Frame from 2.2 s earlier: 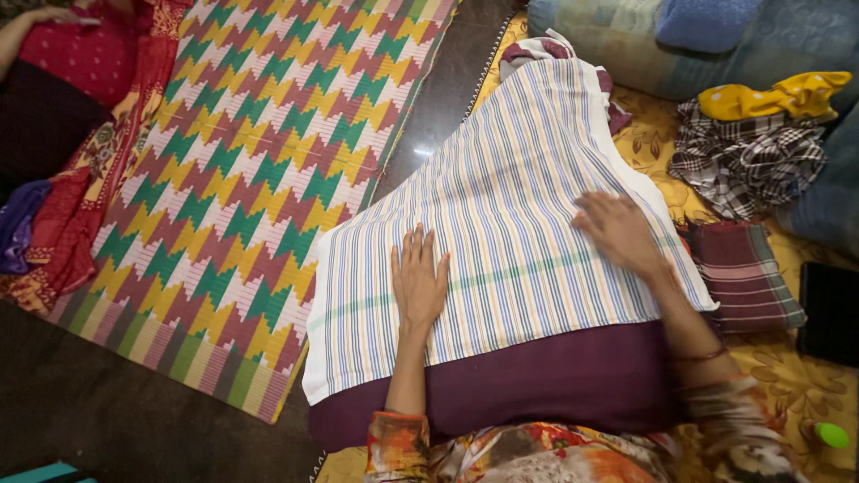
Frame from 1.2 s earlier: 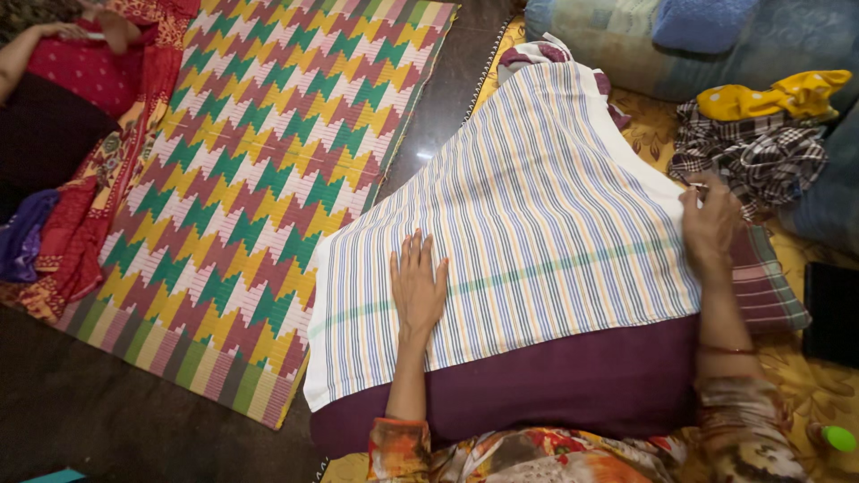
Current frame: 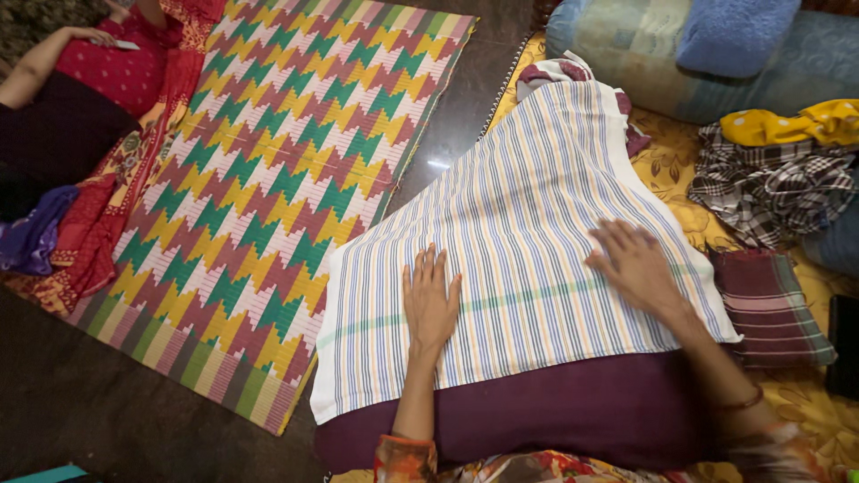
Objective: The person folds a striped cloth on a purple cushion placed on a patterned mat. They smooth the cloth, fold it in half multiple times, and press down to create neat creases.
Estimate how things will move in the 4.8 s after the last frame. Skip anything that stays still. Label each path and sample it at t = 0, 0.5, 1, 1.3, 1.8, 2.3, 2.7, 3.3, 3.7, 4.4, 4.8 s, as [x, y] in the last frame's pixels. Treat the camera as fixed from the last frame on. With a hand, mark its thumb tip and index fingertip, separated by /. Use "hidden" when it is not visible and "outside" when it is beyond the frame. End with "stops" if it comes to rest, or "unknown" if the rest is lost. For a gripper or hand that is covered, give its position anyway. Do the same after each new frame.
left hand: [458, 276]/[441, 252] [457, 276]/[440, 252] [457, 278]/[440, 254] [458, 279]/[441, 253] [457, 278]/[440, 254] [552, 328]/[534, 286] [521, 311]/[512, 277] [453, 262]/[443, 238] [437, 249]/[427, 237] stops
right hand: [589, 258]/[594, 227] [593, 263]/[607, 236] [512, 309]/[526, 271] [582, 285]/[602, 251] [634, 267]/[666, 242] [541, 292]/[548, 261] [538, 291]/[546, 262] [538, 289]/[546, 262] [539, 290]/[546, 261] [492, 277]/[497, 244] [554, 254]/[560, 228]

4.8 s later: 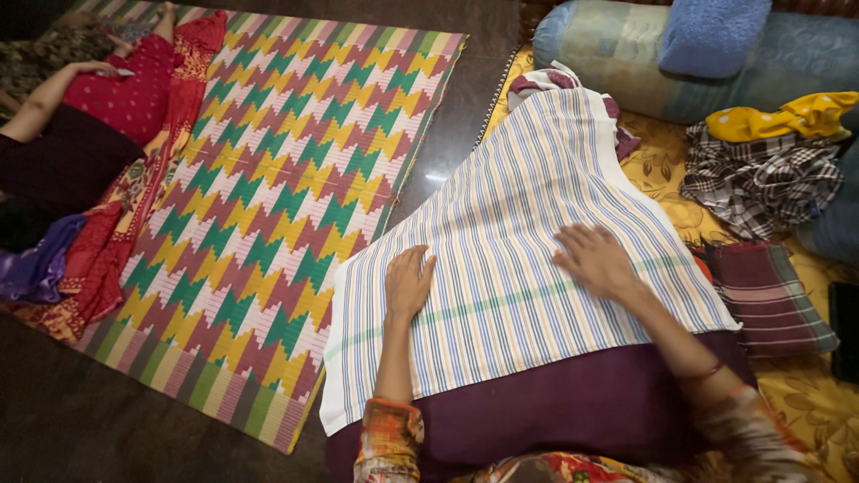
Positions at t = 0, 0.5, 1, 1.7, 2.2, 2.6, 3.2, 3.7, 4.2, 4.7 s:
left hand: [432, 258]/[425, 248] [441, 265]/[428, 248] [550, 307]/[536, 270] [448, 253]/[433, 243] [447, 254]/[434, 245] [447, 255]/[435, 246] [446, 256]/[435, 243] [457, 265]/[439, 246] [534, 317]/[525, 281] [427, 286]/[410, 264]
right hand: [554, 257]/[558, 231] [592, 234]/[604, 218] [592, 235]/[606, 219] [562, 239]/[573, 219] [467, 273]/[467, 245] [498, 259]/[505, 237] [538, 245]/[549, 224] [567, 241]/[579, 221] [567, 247]/[577, 226] [567, 247]/[577, 229]

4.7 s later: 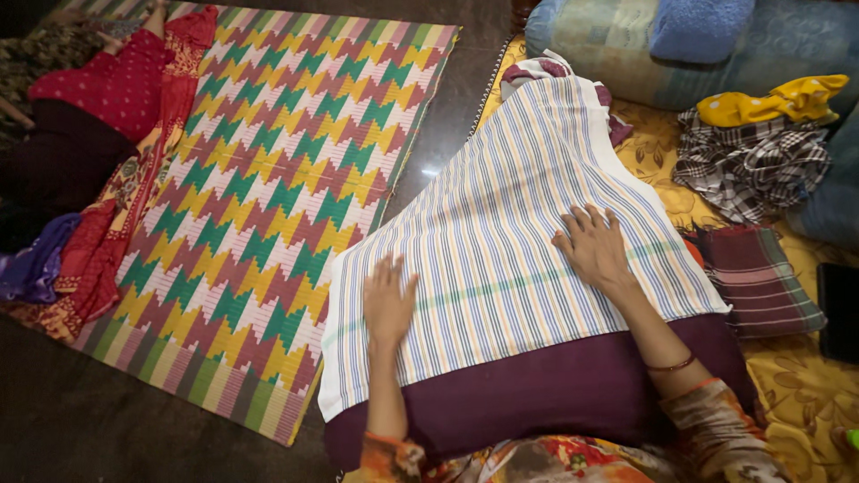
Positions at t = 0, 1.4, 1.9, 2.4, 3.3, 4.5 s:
left hand: [416, 277]/[399, 256] [488, 301]/[477, 272] [504, 368]/[498, 313] [420, 330]/[441, 310] [291, 351]/[292, 337] [305, 347]/[310, 343]
right hand: [555, 235]/[565, 217] [580, 273]/[581, 237] [558, 305]/[566, 258] [531, 333]/[506, 312] [747, 277]/[743, 269] [703, 246]/[698, 251]

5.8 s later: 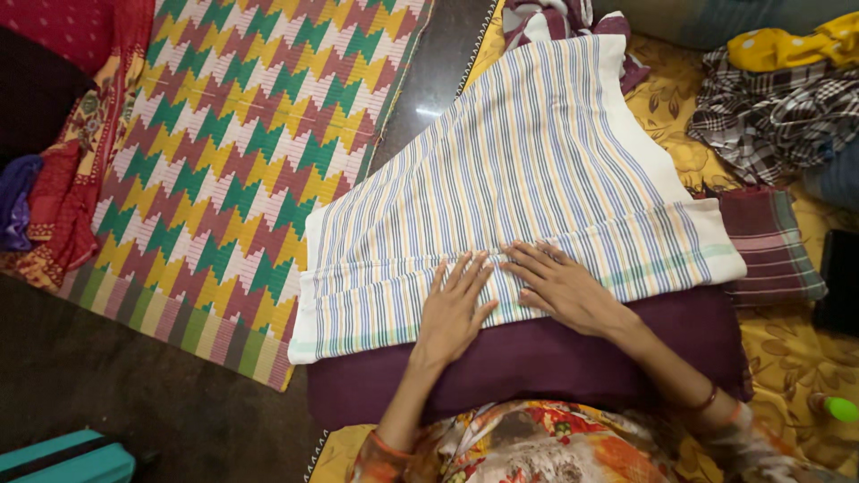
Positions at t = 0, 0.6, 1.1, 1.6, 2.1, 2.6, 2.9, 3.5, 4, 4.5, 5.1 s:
white striped cloth: [513, 208] [513, 208] [516, 201] [521, 197] [518, 194] [518, 194] [518, 194] [518, 194] [514, 190] [472, 231] [480, 229]
left hand: [497, 302]/[490, 264] [377, 263]/[364, 237] [328, 213]/[322, 214] [330, 175]/[330, 175] [309, 189]/[290, 177] [493, 281]/[482, 242] [461, 274]/[452, 238] [398, 338]/[378, 283] [304, 318]/[337, 281] [250, 408]/[274, 365] [260, 373]/[274, 338]
right hand: [519, 298]/[503, 260] [576, 249]/[573, 206] [583, 239]/[581, 205] [584, 239]/[583, 208] [583, 243]/[581, 211] [490, 283]/[485, 241] [560, 257]/[556, 219] [603, 271]/[605, 220] [630, 261]/[599, 251] [747, 265]/[741, 241] [662, 272]/[647, 255]

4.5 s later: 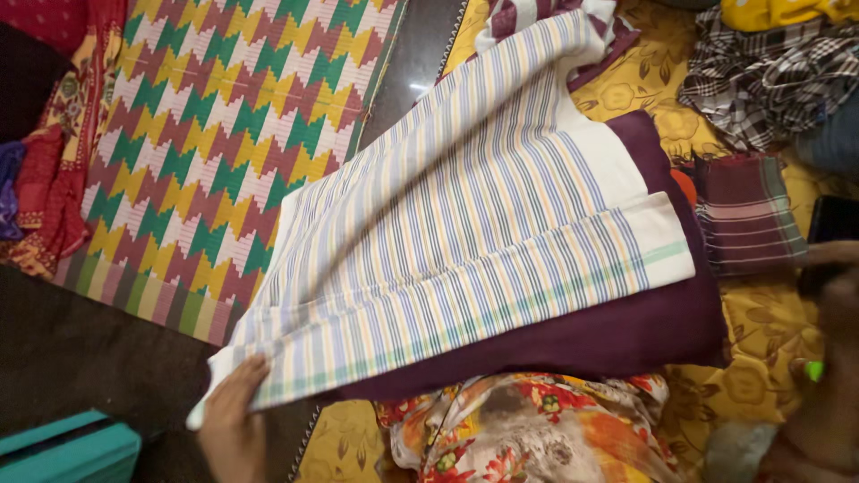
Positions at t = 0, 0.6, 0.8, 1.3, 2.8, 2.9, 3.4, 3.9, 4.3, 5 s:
white striped cloth: [463, 221] [471, 221] [471, 218] [472, 219] [495, 229] [492, 233] [495, 197] [510, 220] stops
left hand: [242, 409]/[265, 366] [251, 372]/[264, 337] [245, 364]/[258, 330] [248, 360]/[262, 326] [311, 188]/[315, 202] [315, 188]/[319, 201] [272, 163]/[256, 143] [408, 219]/[391, 192] [493, 262]/[470, 224] [340, 222]/[323, 207]
right hand: [750, 251]/[745, 227] [661, 259]/[646, 242] [678, 249]/[661, 231] [672, 263]/[635, 236] [594, 104]/[591, 109] [585, 111]/[583, 105] [637, 16]/outside [524, 216]/[517, 179] [531, 233]/[534, 192] [616, 162]/[624, 132]

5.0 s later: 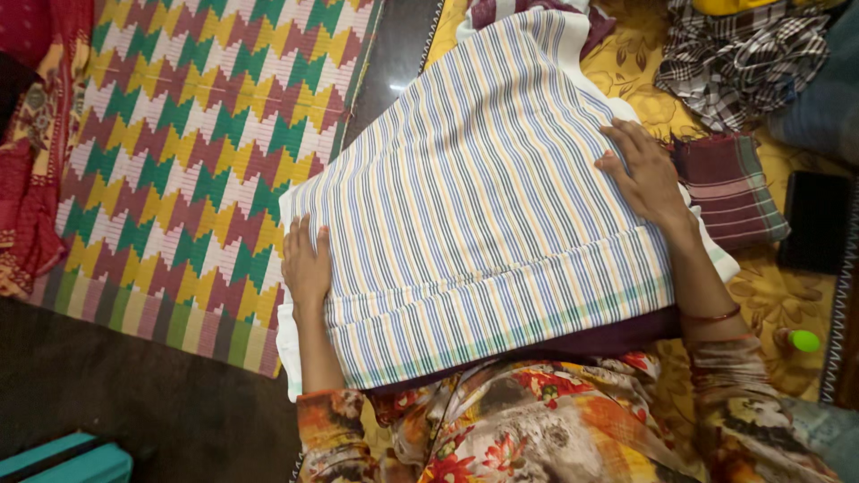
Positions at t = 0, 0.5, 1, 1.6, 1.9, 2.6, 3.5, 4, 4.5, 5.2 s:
white striped cloth: [494, 221] [494, 221] [494, 221] [494, 221] [494, 221] [494, 221] [475, 189] stops
left hand: [325, 231]/[306, 215] [409, 233]/[389, 210] [465, 231]/[449, 199] [464, 233]/[450, 204] [465, 235]/[451, 205] [462, 362]/[479, 313] [248, 336]/[249, 313] [263, 306]/[271, 303] [264, 300]/[264, 294] [454, 258]/[443, 222]
right hand: [599, 160]/[605, 129] [517, 229]/[511, 197] [525, 170]/[524, 140] [592, 130]/[600, 106] [492, 298]/[476, 255] [609, 319]/[552, 297] [740, 200]/[732, 181] [699, 159]/[696, 156] [696, 142]/[690, 147] [456, 271]/[453, 229]

